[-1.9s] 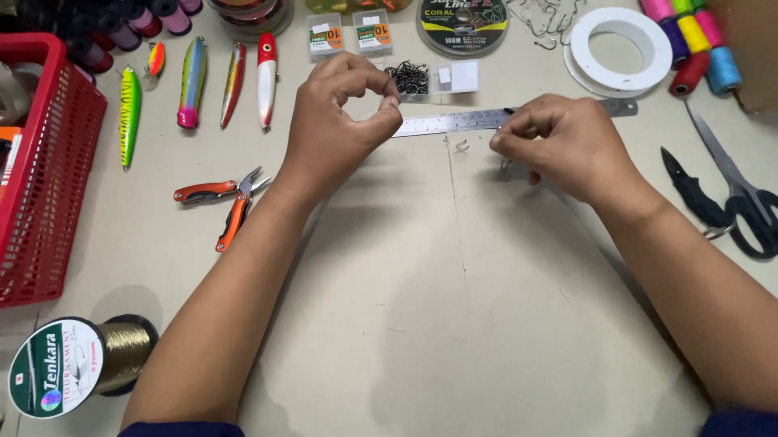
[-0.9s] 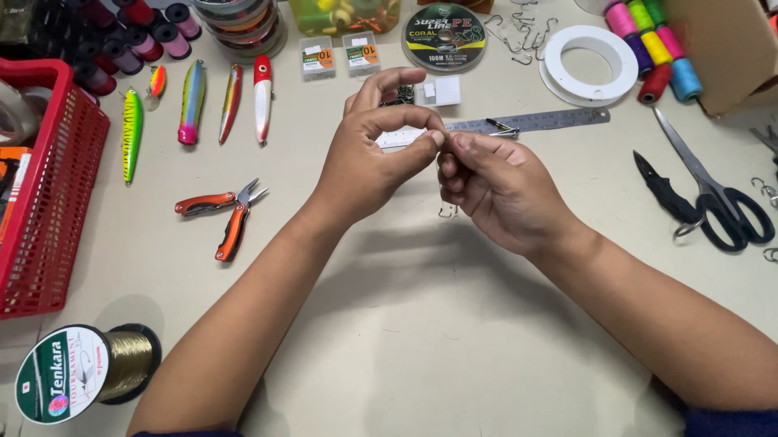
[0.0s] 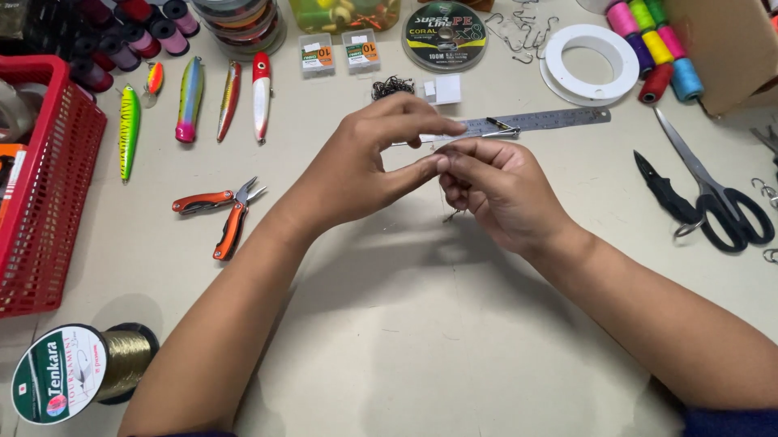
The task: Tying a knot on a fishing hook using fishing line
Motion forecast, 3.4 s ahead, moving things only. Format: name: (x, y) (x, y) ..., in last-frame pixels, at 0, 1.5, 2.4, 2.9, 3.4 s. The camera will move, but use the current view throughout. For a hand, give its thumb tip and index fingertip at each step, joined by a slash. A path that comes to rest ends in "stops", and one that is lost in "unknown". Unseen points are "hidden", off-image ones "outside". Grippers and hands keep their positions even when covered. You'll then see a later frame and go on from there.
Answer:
black fishing hooks on thin line: (450, 214) (456, 195) (397, 187) (420, 184) (420, 194)
left hand: (444, 158)/(460, 129) (466, 157)/(482, 133) (413, 181)/(417, 184) (407, 185)/(411, 185) (412, 185)/(419, 182)
right hand: (445, 159)/(438, 166) (471, 143)/(464, 139) (444, 175)/(440, 158) (437, 183)/(428, 181) (431, 205)/(423, 206)

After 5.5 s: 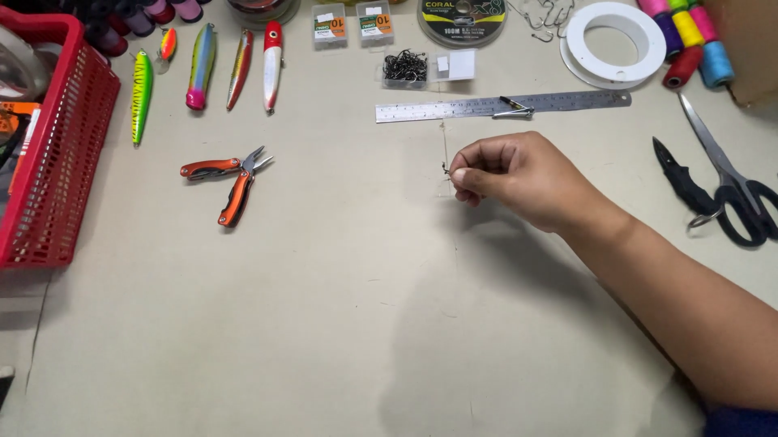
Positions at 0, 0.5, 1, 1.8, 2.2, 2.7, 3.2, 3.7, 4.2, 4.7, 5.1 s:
Tenkara spool of gold fishing line: hidden hidden hidden (73, 329) (93, 328) stops
black fishing hooks on thin line: (447, 172) (449, 165) (448, 171) (440, 172) (443, 173) (449, 156) (446, 160) (446, 152) (436, 144) (435, 132) (433, 132)
right hand: (460, 180)/(451, 178) (475, 164)/(462, 163) (467, 157)/(462, 169) (461, 161)/(458, 173) (458, 167)/(455, 174) (456, 165)/(449, 165) (452, 159)/(448, 159) (457, 150)/(452, 147) (462, 148)/(456, 106) (467, 153)/(479, 96) (458, 150)/(469, 116)

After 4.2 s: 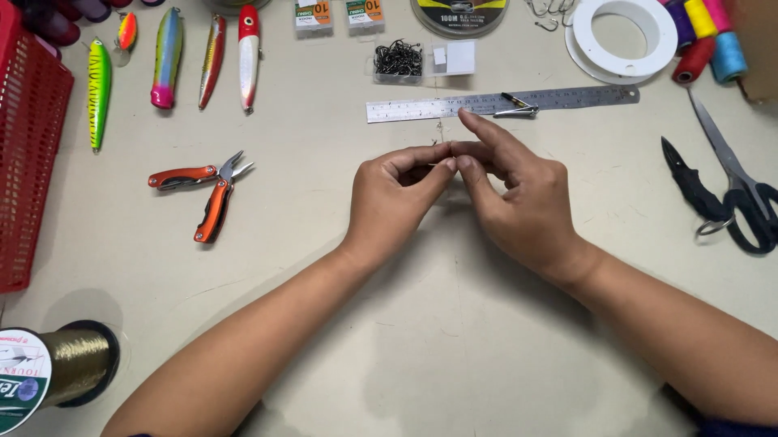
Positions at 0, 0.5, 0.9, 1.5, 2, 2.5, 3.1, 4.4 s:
black fishing hooks on thin line: (440, 153) (440, 140) (436, 139) (440, 147) (441, 144) (442, 145) (455, 152) (449, 166)
left hand: (451, 162)/(451, 150) (437, 140)/(446, 149) (443, 143)/(448, 156) (444, 150)/(451, 157) (439, 154)/(444, 162) (441, 154)/(446, 157) (457, 159)/(454, 156) (445, 162)/(455, 172)
right hand: (470, 159)/(464, 112) (476, 165)/(491, 101) (465, 161)/(477, 121) (456, 152)/(452, 147) (457, 149)/(454, 145) (466, 147)/(457, 147) (471, 149)/(463, 152) (477, 153)/(469, 141)

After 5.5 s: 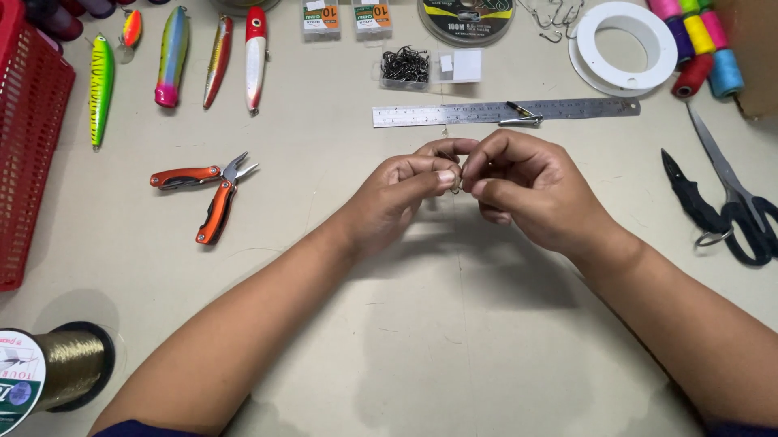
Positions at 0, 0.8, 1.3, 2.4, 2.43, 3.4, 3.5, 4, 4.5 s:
black fishing hooks on thin line: (457, 181) (450, 178) (447, 169) (454, 166) (454, 167) (451, 165) (451, 165) (445, 173) (458, 172)
left hand: (456, 178)/(461, 193) (453, 168)/(462, 182) (461, 167)/(459, 160) (451, 170)/(453, 175) (452, 171)/(454, 175) (449, 167)/(449, 170) (450, 170)/(450, 172) (455, 172)/(454, 173) (459, 178)/(458, 180)
right hand: (471, 187)/(464, 173) (458, 181)/(458, 169) (476, 154)/(469, 158) (468, 166)/(466, 168) (468, 167)/(466, 169) (465, 181)/(457, 174) (464, 182)/(459, 176) (469, 181)/(460, 185) (475, 185)/(459, 188)

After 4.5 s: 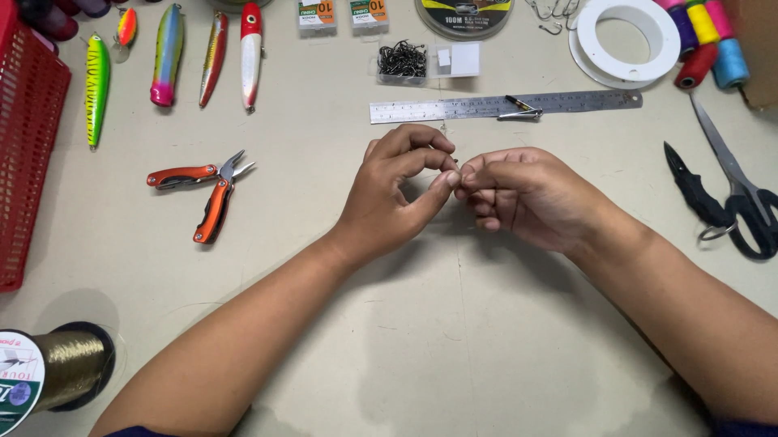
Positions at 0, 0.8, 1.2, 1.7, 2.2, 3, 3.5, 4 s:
black fishing hooks on thin line: (455, 168) (449, 160) (447, 159) (449, 164) (445, 159) (440, 164) (436, 171) (449, 166)
left hand: (456, 173)/(454, 175) (446, 167)/(448, 169) (445, 166)/(446, 167) (448, 169)/(449, 171) (442, 164)/(443, 168) (432, 164)/(438, 166) (431, 162)/(436, 165) (447, 169)/(449, 170)
right hand: (472, 181)/(457, 184) (463, 191)/(455, 186) (462, 180)/(453, 181) (462, 205)/(451, 196) (461, 187)/(451, 180) (464, 161)/(464, 157) (476, 154)/(475, 153) (471, 145)/(471, 141)

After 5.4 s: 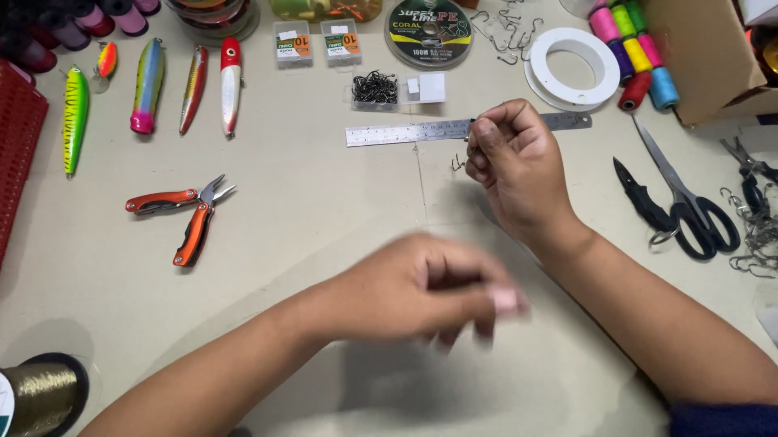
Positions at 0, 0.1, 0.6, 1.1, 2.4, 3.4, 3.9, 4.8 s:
black fishing hooks on thin line: (458, 164) (456, 168) (444, 190) (435, 190) (420, 184) (423, 201) (419, 204) (413, 190)
left hand: (499, 306)/(510, 312) (470, 212)/(458, 190) (442, 192)/(448, 184) (420, 188)/(434, 192) (409, 185)/(409, 199) (413, 200)/(412, 214) (410, 200)/(408, 214) (403, 187)/(399, 203)
right hand: (480, 124)/(489, 127) (472, 135)/(481, 135) (457, 163)/(460, 161) (449, 167)/(451, 164) (446, 176)/(448, 174) (441, 187)/(445, 168) (429, 209)/(425, 183) (439, 190)/(434, 189)

